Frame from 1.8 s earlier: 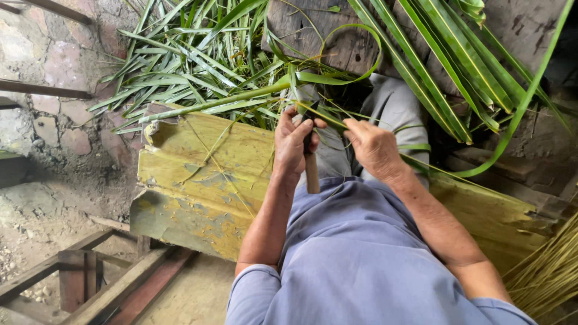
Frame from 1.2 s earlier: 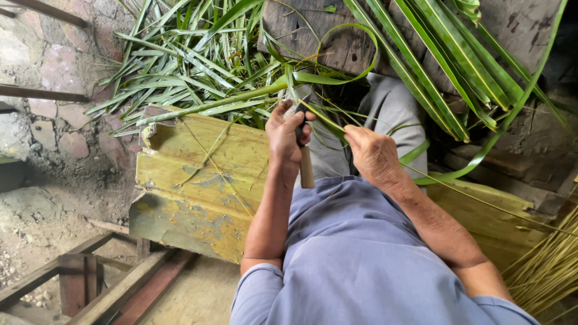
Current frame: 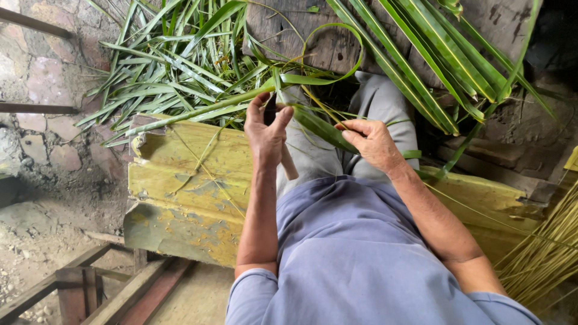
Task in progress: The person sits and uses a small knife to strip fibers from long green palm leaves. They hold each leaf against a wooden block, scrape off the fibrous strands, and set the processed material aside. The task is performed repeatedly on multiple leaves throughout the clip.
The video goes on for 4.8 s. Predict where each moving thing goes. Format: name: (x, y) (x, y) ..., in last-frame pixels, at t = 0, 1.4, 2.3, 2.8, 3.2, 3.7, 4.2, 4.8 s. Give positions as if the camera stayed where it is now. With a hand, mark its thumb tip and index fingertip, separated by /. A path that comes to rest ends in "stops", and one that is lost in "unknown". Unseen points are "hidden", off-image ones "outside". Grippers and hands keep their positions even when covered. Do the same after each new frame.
small knife with wooden handle: (279, 137) (303, 152) (327, 176) (330, 170) (298, 150) (280, 143) (331, 179) (335, 176)
left hand: (290, 108)/(268, 94) (304, 117)/(310, 108) (343, 142)/(348, 128) (341, 135)/(344, 120) (299, 111)/(299, 98) (265, 104)/(261, 94) (351, 148)/(359, 134) (353, 143)/(358, 130)
right hand: (342, 133)/(337, 123) (347, 142)/(343, 143) (358, 136)/(355, 138) (362, 139)/(357, 139) (369, 157)/(364, 157) (375, 146)/(372, 145) (368, 142)/(365, 141) (364, 141)/(364, 141)

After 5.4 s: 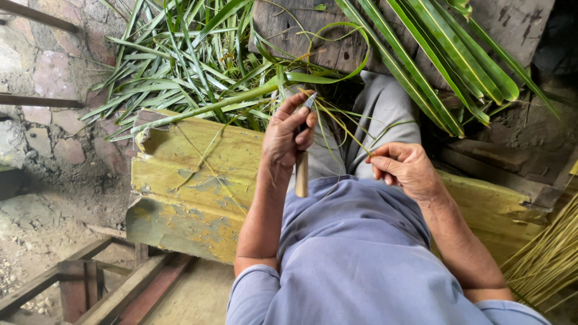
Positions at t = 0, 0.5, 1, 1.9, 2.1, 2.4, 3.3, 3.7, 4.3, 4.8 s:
small knife with wooden handle: (302, 146) (253, 127) (339, 180) (305, 152) (337, 177) (327, 163) (305, 151) (322, 159) (320, 160) (326, 158)
long palm leaflet with thin midrib: (370, 155) (383, 147) (372, 142) (379, 152) (375, 146) (377, 154) (429, 157) (436, 149) (346, 106) (341, 118)
left hand: (307, 108)/(308, 93) (237, 94)/(233, 83) (360, 147)/(366, 130) (304, 113)/(304, 95) (352, 142)/(357, 123) (338, 129)/(342, 116) (317, 122)/(324, 108) (332, 127)/(338, 114) (329, 128)/(334, 113) (336, 125)/(341, 109)
right hand: (371, 159)/(370, 157) (385, 153)/(383, 152) (374, 144)/(373, 144) (382, 155)/(378, 156) (377, 150)/(375, 150) (377, 156)/(376, 154) (370, 179)/(366, 174) (374, 142)/(365, 130) (372, 129)/(370, 126) (367, 140)/(366, 139)

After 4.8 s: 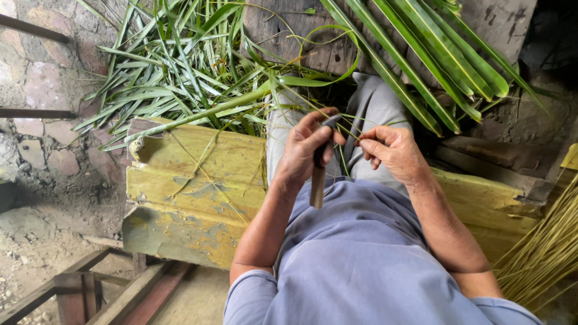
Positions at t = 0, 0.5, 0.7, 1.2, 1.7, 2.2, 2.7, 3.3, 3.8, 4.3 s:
small knife with wooden handle: (321, 161) (331, 176) (330, 174) (284, 147) (284, 148) (334, 177) (331, 177) (277, 146) (317, 165) (312, 158)
long palm leaflet with thin midrib: (334, 121) (331, 108) (331, 110) (339, 133) (342, 108) (342, 114) (337, 115) (341, 138) (337, 114) (332, 121)
left hand: (329, 128)/(333, 112) (346, 143)/(350, 129) (342, 140)/(345, 126) (278, 107)/(275, 93) (276, 110)/(276, 94) (351, 147)/(355, 128) (347, 143)/(351, 128) (273, 109)/(271, 93) (320, 129)/(320, 117) (315, 122)/(314, 109)
right hand: (361, 142)/(359, 141) (357, 137)/(357, 136) (359, 139)/(358, 138) (383, 163)/(381, 160) (391, 149)/(390, 146) (366, 137)/(363, 137) (360, 140)/(358, 140) (394, 166)/(389, 165) (376, 146)/(375, 143) (374, 156)/(372, 153)

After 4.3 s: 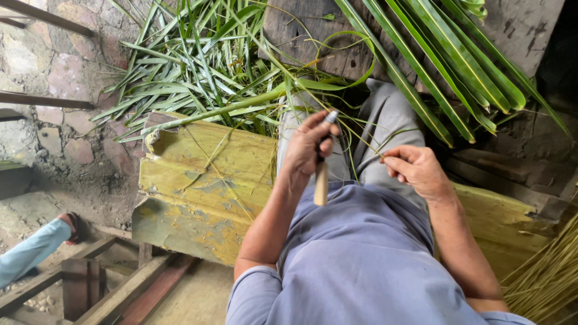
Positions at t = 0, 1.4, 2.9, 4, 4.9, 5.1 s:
small knife with wooden handle: (322, 159) (332, 164) (339, 177) (316, 176) (317, 159) (306, 152)
long palm leaflet with thin midrib: (345, 124) (350, 121) (350, 121) (377, 110) (364, 144) (373, 150)
left hand: (328, 124)/(327, 111) (343, 130)/(345, 114) (355, 147)/(357, 130) (338, 158)/(346, 147) (327, 122)/(329, 109) (313, 114)/(314, 99)
right hand: (385, 160)/(383, 157) (379, 157)/(377, 154) (372, 144)/(369, 143) (391, 131)/(385, 126) (383, 161)/(380, 159) (395, 169)/(390, 167)

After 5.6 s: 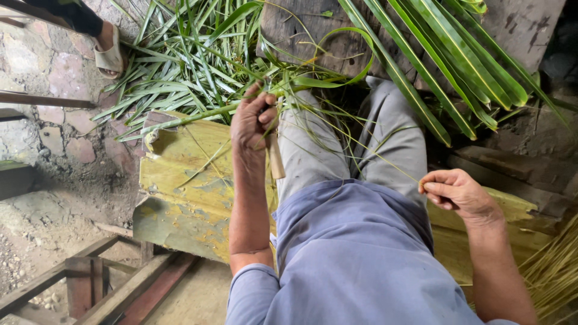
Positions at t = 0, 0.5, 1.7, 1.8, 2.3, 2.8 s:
small knife with wooden handle: (270, 137) (243, 120) (344, 172) (334, 163) (302, 143) (302, 141)
long palm leaflet with thin midrib: (384, 160) (399, 168) (373, 138) (373, 141) (399, 165) (388, 166)
left hand: (266, 95)/(265, 82) (229, 83)/(229, 70) (359, 139)/(362, 125) (347, 129)/(349, 115) (300, 104)/(301, 91) (297, 105)/(297, 93)
right hand: (425, 188)/(420, 189) (452, 201)/(444, 201) (383, 150)/(381, 150) (388, 158)/(385, 157) (439, 195)/(431, 194) (412, 185)/(406, 184)

